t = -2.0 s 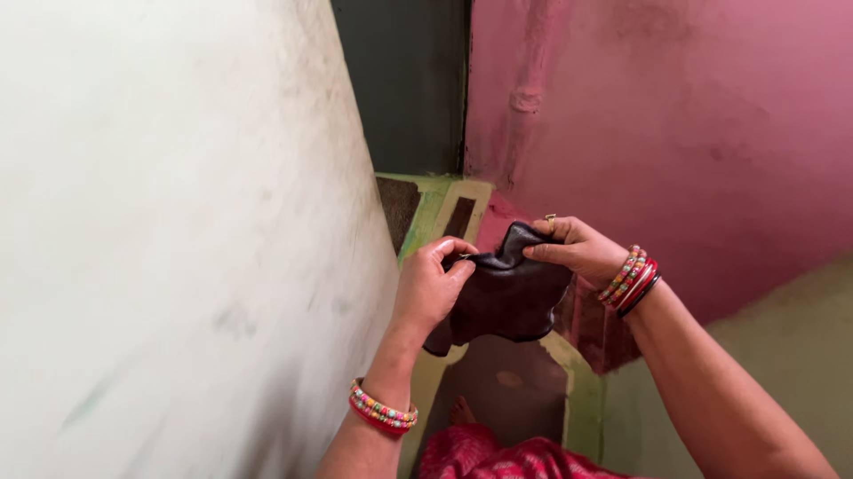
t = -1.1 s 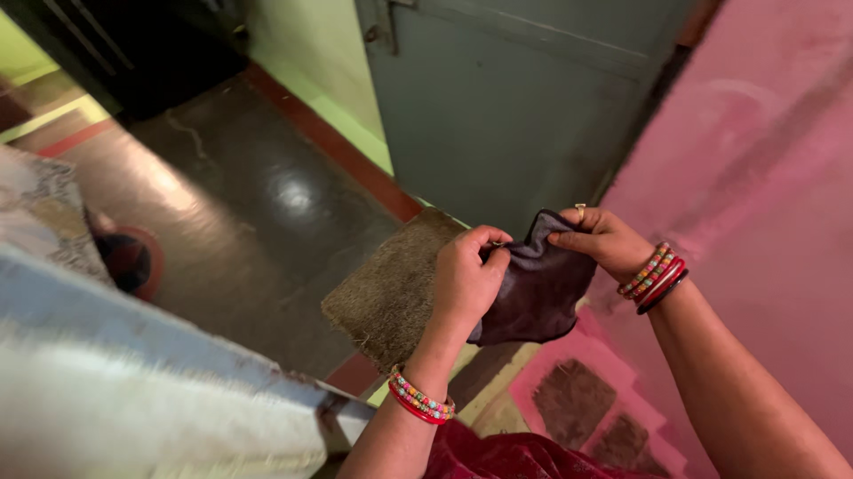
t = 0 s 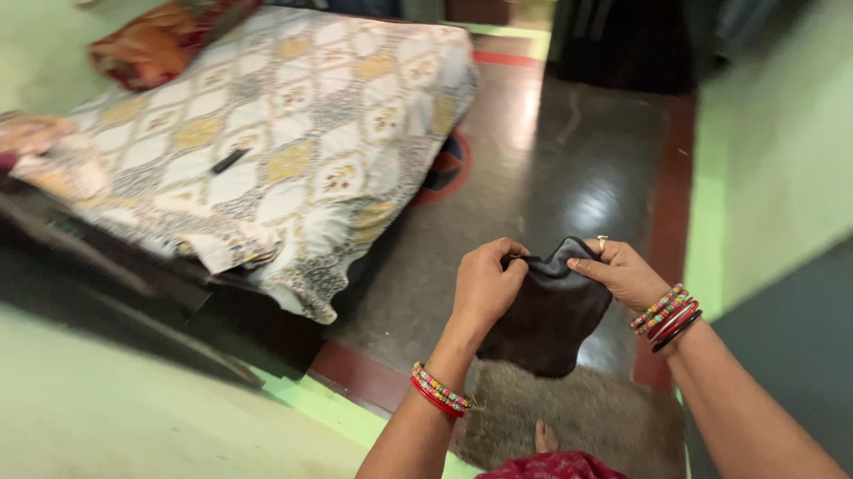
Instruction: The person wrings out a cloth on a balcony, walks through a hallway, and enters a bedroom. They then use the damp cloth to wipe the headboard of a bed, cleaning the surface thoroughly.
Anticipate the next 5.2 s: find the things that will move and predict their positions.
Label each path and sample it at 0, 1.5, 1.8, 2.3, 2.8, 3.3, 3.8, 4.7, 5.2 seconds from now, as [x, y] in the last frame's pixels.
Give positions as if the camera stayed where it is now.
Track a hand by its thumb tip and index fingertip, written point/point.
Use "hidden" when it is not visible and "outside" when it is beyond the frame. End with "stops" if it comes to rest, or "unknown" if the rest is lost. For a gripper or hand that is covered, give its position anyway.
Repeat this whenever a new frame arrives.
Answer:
grey and yellow cleaning cloth: [549, 313] [310, 135] [261, 137] [203, 177] [217, 142] [217, 142] [217, 142] [217, 142] [215, 169]
white pillow with grey and yellow pattern: [229, 247] [229, 247] [229, 247] [229, 247] [192, 235] [224, 173] [317, 98] [354, 121] hidden
left hand: [518, 262]/[521, 252] [285, 111]/[274, 109] [234, 125]/[227, 125] [195, 213]/[165, 225] [192, 213]/[181, 219] [157, 105]/[148, 105] [278, 18]/[275, 15] [267, 178]/[272, 181] [264, 211]/[261, 210]
right hand: [570, 263]/[564, 268] [296, 130]/[288, 133] [245, 133]/[239, 134] [202, 161]/[192, 159] [224, 183]/[215, 186] [199, 126]/[191, 113] [337, 58]/[334, 56] [284, 161]/[283, 169] [266, 199]/[272, 206]

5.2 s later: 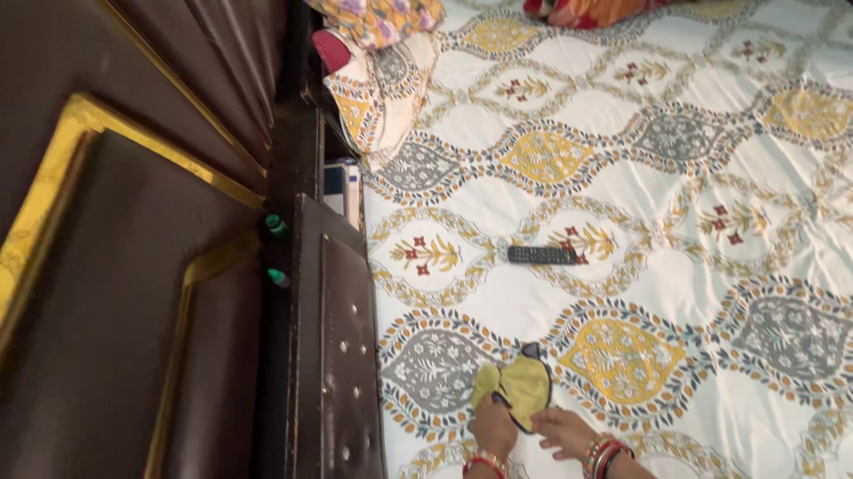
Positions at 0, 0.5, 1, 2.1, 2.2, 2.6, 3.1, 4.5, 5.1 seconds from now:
grey and yellow cleaning cloth: [514, 386] [496, 401] [379, 302] [274, 87] [269, 85] [261, 73] [256, 68] outside outside
left hand: [512, 419]/[510, 406] [504, 371]/[497, 351] [379, 273]/[376, 256] [314, 155]/[292, 139] [314, 153]/[291, 138] [313, 152]/[290, 139] [318, 159]/[295, 147] outside outside
right hand: [534, 424]/[530, 419] [508, 398]/[516, 383] [447, 287]/[447, 296] [298, 156]/[296, 137] [301, 158]/[298, 139] [302, 162]/[300, 143] [300, 158]/[300, 141] outside outside

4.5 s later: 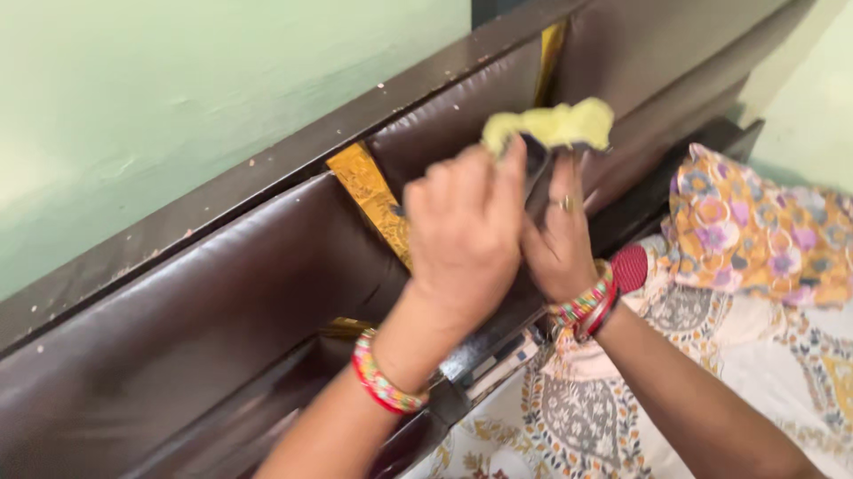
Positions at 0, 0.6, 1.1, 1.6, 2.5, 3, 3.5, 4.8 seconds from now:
grey and yellow cleaning cloth: [544, 149] [496, 99] [442, 130] [440, 102] [525, 51] [530, 54] [512, 66] [467, 230]
left hand: [509, 197]/[507, 144] [522, 104]/[447, 43] [415, 158]/[331, 126] [447, 136]/[428, 61] [526, 119]/[538, 47] [534, 131]/[547, 61] [527, 130]/[533, 63] [453, 122]/[392, 47]
right hand: [520, 215]/[557, 158] [471, 95]/[477, 61] [357, 144]/[346, 101] [440, 113]/[440, 55] [498, 118]/[540, 68] [489, 153]/[520, 116] [486, 133]/[532, 81] [371, 102]/[385, 78]

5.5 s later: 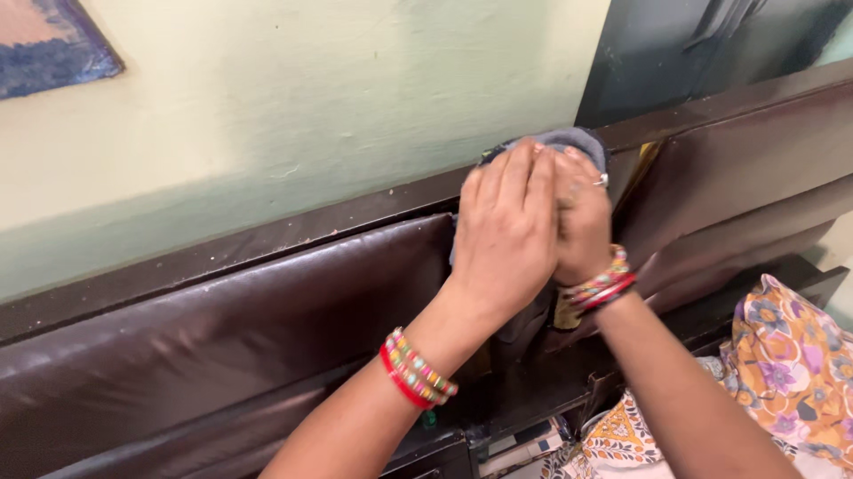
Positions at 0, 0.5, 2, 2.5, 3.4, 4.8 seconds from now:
grey and yellow cleaning cloth: [553, 173] [527, 248] [282, 352] [158, 374] [77, 428] outside
left hand: [556, 203]/[539, 149] [565, 172]/[523, 160] [240, 276]/[211, 259] [28, 305]/[42, 290] [50, 340]/[26, 295] outside
right hand: [530, 199]/[527, 162] [568, 164]/[592, 133] [447, 214]/[463, 187] [135, 336]/[150, 284] [165, 316]/[193, 272] outside

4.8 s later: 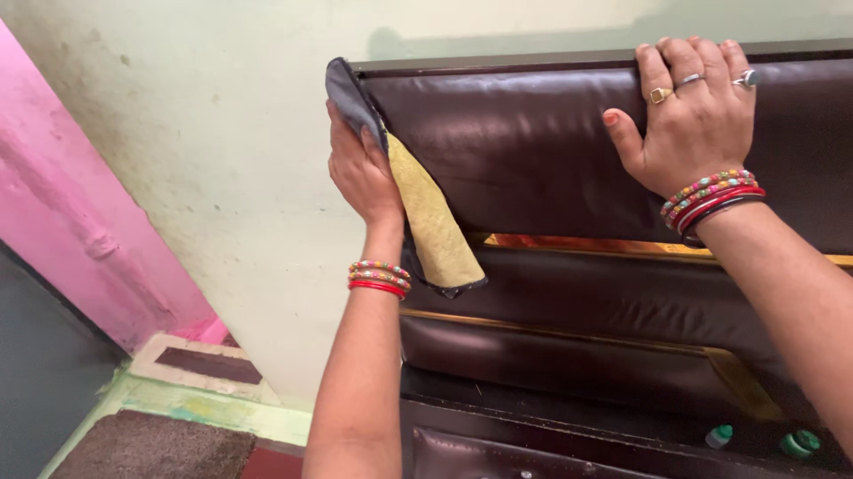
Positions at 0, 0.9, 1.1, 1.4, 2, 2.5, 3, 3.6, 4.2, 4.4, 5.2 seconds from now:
grey and yellow cleaning cloth: [407, 186] [605, 210] [592, 219] [490, 202] [623, 167] [826, 140] [790, 206] [576, 299] [732, 302] [781, 302] [569, 289]
left hand: [363, 125]/[330, 100] [639, 126]/[609, 73] [638, 140]/[636, 74] [522, 141]/[490, 79] [744, 127]/[766, 59] outside outside [610, 303]/[643, 268] [788, 316]/[831, 280] outside [613, 297]/[625, 275]
right hand: [624, 118]/[657, 65] [643, 112]/[657, 55] [640, 118]/[664, 54] [638, 145]/[675, 71] [739, 165]/[818, 80] outside outside [675, 306]/[712, 257] [775, 323]/outside [798, 330]/outside [587, 315]/[615, 257]

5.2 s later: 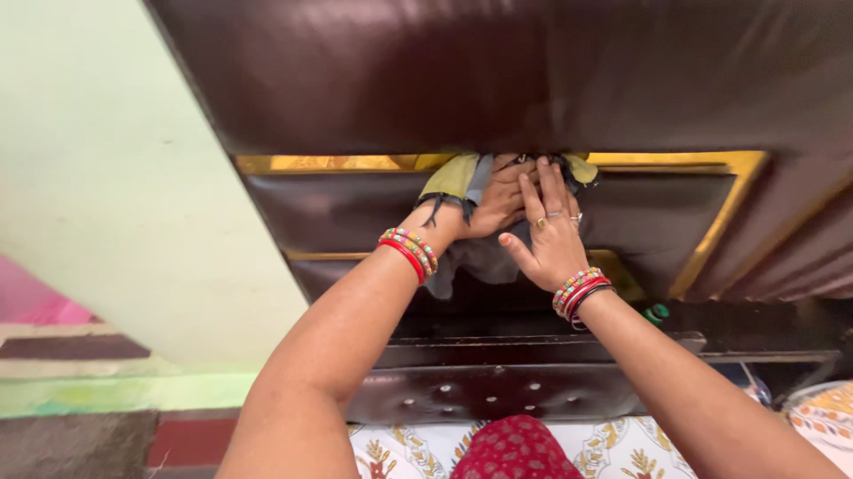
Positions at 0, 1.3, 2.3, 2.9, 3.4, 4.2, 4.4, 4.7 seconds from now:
grey and yellow cleaning cloth: [480, 213] [342, 230] [379, 284] [473, 294] [360, 286] [450, 298] [515, 298] [587, 302]
left hand: [522, 217]/[532, 193] [303, 178]/[265, 175] [360, 267]/[330, 270] [491, 269]/[445, 253] [385, 260]/[349, 260] [517, 274]/[497, 260] [577, 286]/[558, 272] [636, 296]/[609, 280]
right hand: [499, 238]/[524, 175] [410, 244]/[407, 187] [405, 249]/[406, 187] [423, 255]/[414, 190] [457, 265]/[453, 221] [506, 292]/[501, 257] [583, 298]/[587, 263] [665, 348]/[682, 325]

